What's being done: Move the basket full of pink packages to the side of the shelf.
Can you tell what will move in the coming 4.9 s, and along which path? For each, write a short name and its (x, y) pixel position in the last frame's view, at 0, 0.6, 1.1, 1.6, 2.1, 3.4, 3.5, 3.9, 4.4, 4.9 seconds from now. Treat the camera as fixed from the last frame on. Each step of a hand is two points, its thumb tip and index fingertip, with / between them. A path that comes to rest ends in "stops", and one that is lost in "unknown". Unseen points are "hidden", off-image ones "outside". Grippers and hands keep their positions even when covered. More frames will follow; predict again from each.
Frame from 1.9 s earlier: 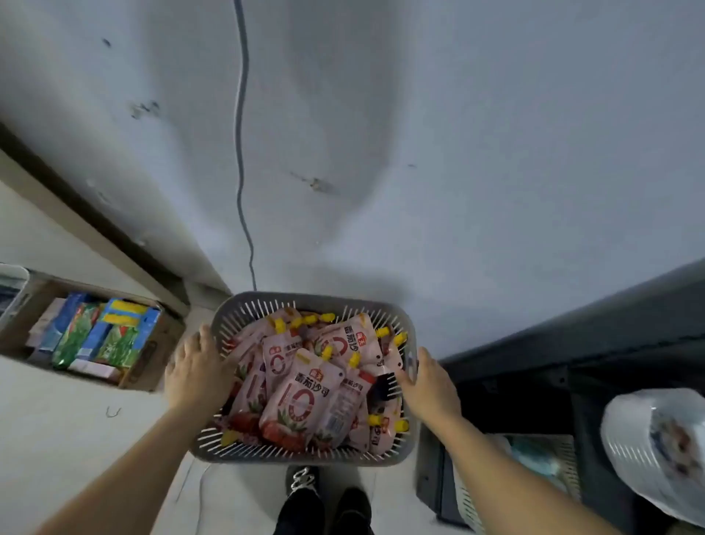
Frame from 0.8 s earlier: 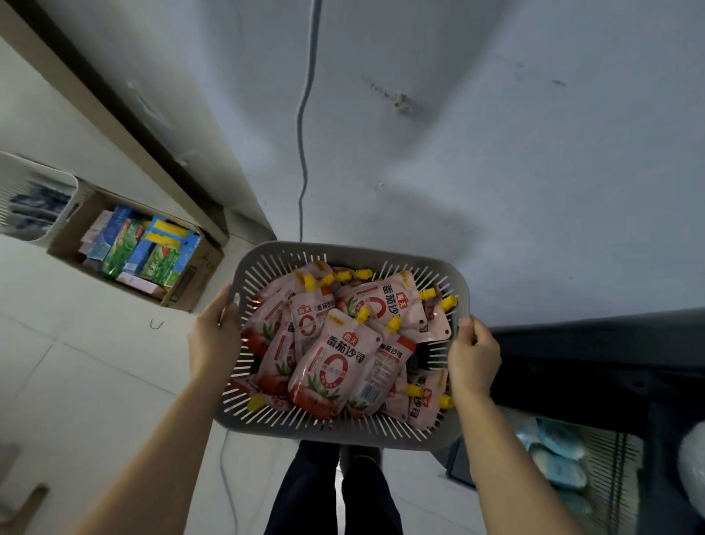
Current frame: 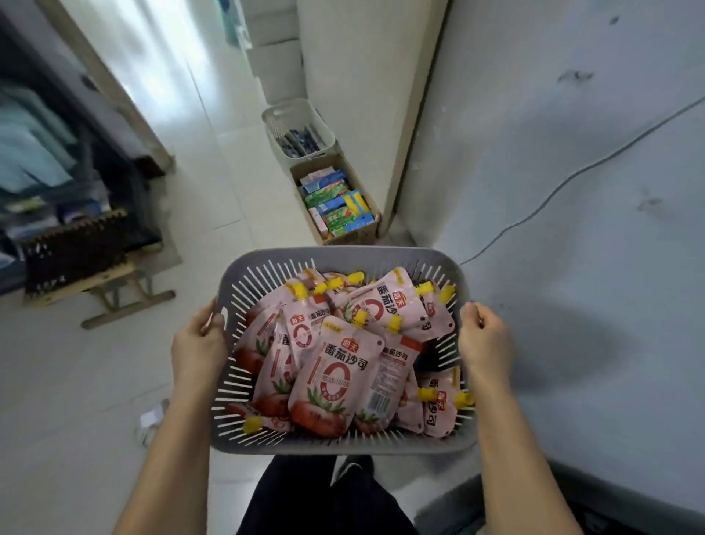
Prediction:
gray plastic basket: (344, 351) (139, 303) (1, 241) outside outside outside outside outside outside outside
pink ketchup pouch: (336, 375) (137, 328) (18, 261) outside outside outside outside outside outside outside
pink ketchup pouch: (387, 381) (186, 305) (59, 226) outside outside outside outside outside outside outside
pink ketchup pouch: (305, 328) (82, 301) outside outside outside outside outside outside outside outside
pink ketchup pouch: (382, 306) (141, 241) outside outside outside outside outside outside outside outside
left hand: (217, 312)/(215, 297) outside outside outside outside outside outside outside outside outside
right hand: (469, 302)/(457, 325) (228, 204)/(224, 218) (51, 122)/(56, 136) outside outside outside outside outside outside outside

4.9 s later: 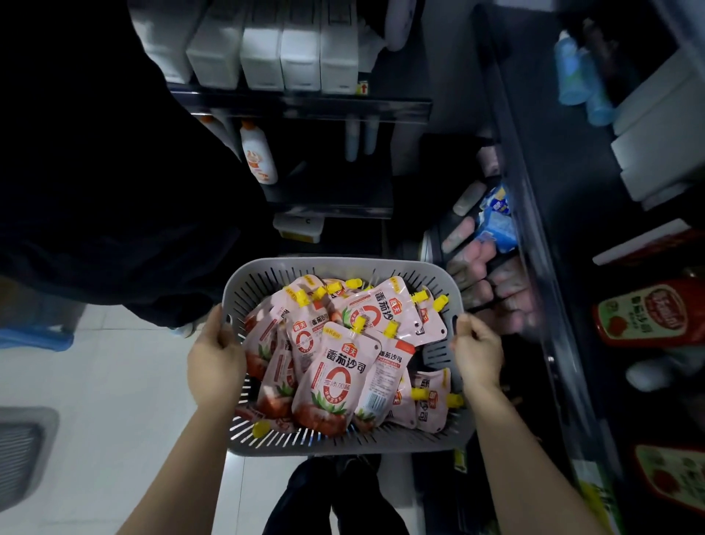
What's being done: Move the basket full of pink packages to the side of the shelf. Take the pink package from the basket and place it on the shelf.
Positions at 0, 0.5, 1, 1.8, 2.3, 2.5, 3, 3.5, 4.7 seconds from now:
pink ketchup pouch: (335, 378) (339, 378) (338, 382) (316, 384) (320, 384) (318, 386) (336, 361) (437, 345) hidden
pink ketchup pouch: (381, 381) (381, 385) (377, 387) (379, 383) (368, 386) (369, 391) (400, 366) (531, 426) hidden
left hand: (221, 325)/(223, 303) (331, 364)/(328, 333) (343, 360)/(330, 370) (311, 364)/(301, 352) (323, 346)/(316, 343) (324, 345)/(316, 333) (341, 323)/(347, 326) (456, 300)/(473, 323) unknown
right hand: (465, 316)/(453, 316) (399, 344)/(412, 323) (378, 345)/(384, 356) (421, 359)/(396, 335) (377, 351)/(389, 349) (388, 372)/(394, 368) (405, 356)/(416, 355) (589, 408)/(584, 408) unknown

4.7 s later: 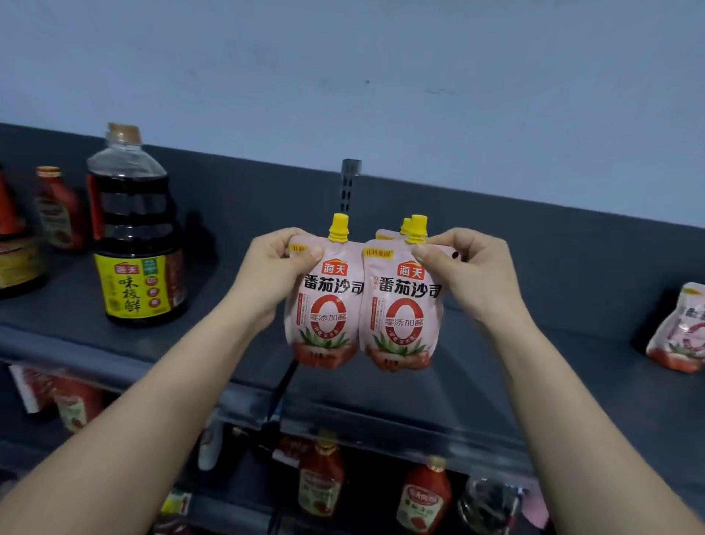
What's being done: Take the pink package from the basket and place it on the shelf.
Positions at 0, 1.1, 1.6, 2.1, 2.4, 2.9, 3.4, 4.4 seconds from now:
pink ketchup pouch: (326, 301) (393, 284) stops
pink ketchup pouch: (402, 306) (460, 285) stops
left hand: (320, 252)/(325, 253) (387, 262)/(388, 254) (389, 258)/(392, 249) (389, 258)/(394, 246) (379, 251)/(371, 228) (245, 304)/(230, 274) outside outside
right hand: (410, 249)/(417, 253) (475, 261)/(473, 257) (470, 255)/(470, 250) (470, 260)/(473, 244) (463, 233)/(474, 206) (308, 297)/(300, 257) (35, 471)/(17, 416) outside

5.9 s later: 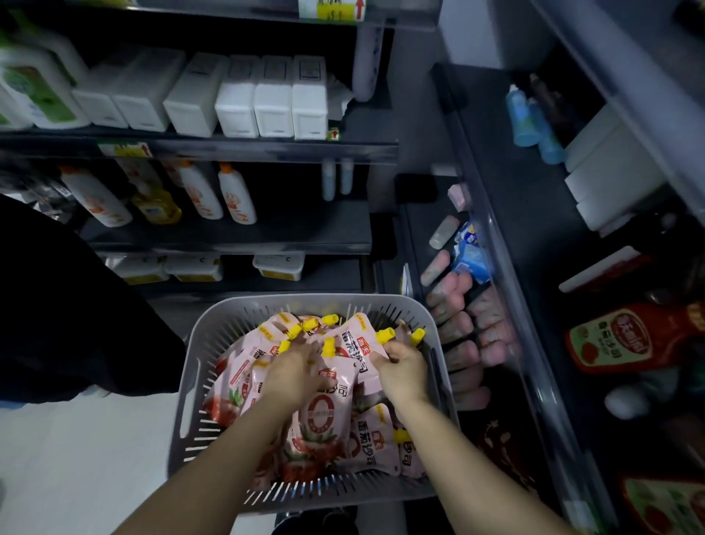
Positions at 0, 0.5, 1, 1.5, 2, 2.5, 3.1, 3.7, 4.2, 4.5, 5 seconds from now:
pink ketchup pouch: (323, 406) (344, 402) outside hidden hidden hidden hidden hidden hidden hidden hidden
pink ketchup pouch: (358, 351) (390, 366) outside hidden hidden hidden hidden hidden hidden hidden hidden
left hand: (331, 380)/(315, 357) (342, 378)/(325, 391) (432, 487)/outside unknown
right hand: (371, 356)/(373, 363) (402, 360)/(398, 358) outside unknown

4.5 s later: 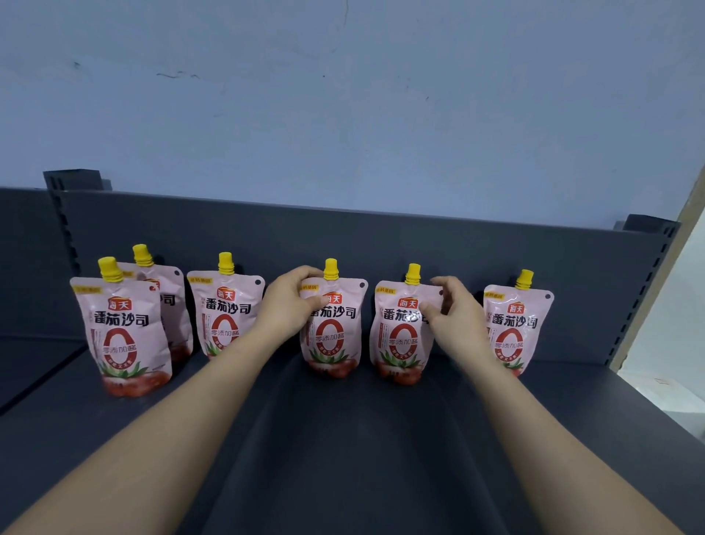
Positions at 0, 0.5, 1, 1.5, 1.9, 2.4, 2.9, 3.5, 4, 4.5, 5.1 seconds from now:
pink ketchup pouch: (333, 325) (310, 314) stops
left hand: (328, 299)/(326, 275) (313, 298)/(310, 242) (224, 311)/(231, 252) outside unknown
right hand: (423, 304)/(429, 280) (395, 287)/(406, 245) (293, 309)/(301, 252) outside unknown

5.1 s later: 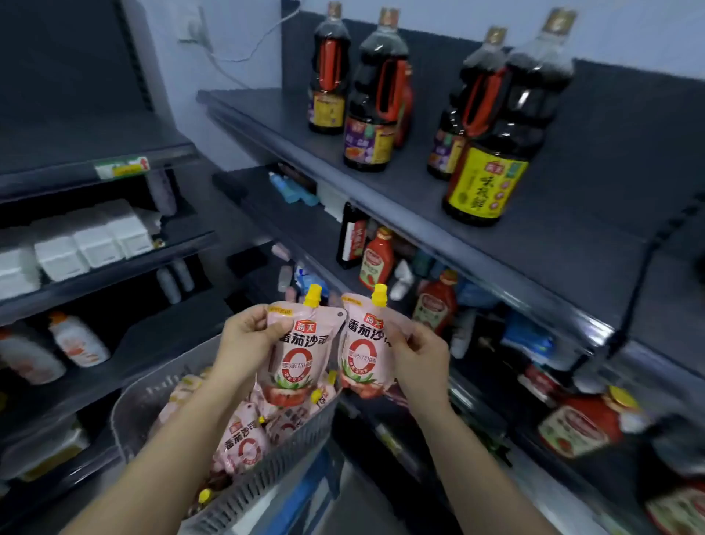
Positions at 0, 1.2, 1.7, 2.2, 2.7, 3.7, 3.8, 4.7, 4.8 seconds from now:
pink ketchup pouch: (297, 353) outside outside outside outside outside stops
pink ketchup pouch: (368, 346) outside outside outside outside outside outside hidden hidden
left hand: (289, 323)/(295, 314) outside outside outside outside outside outside (497, 394)/(485, 322) (431, 407)/(415, 334)

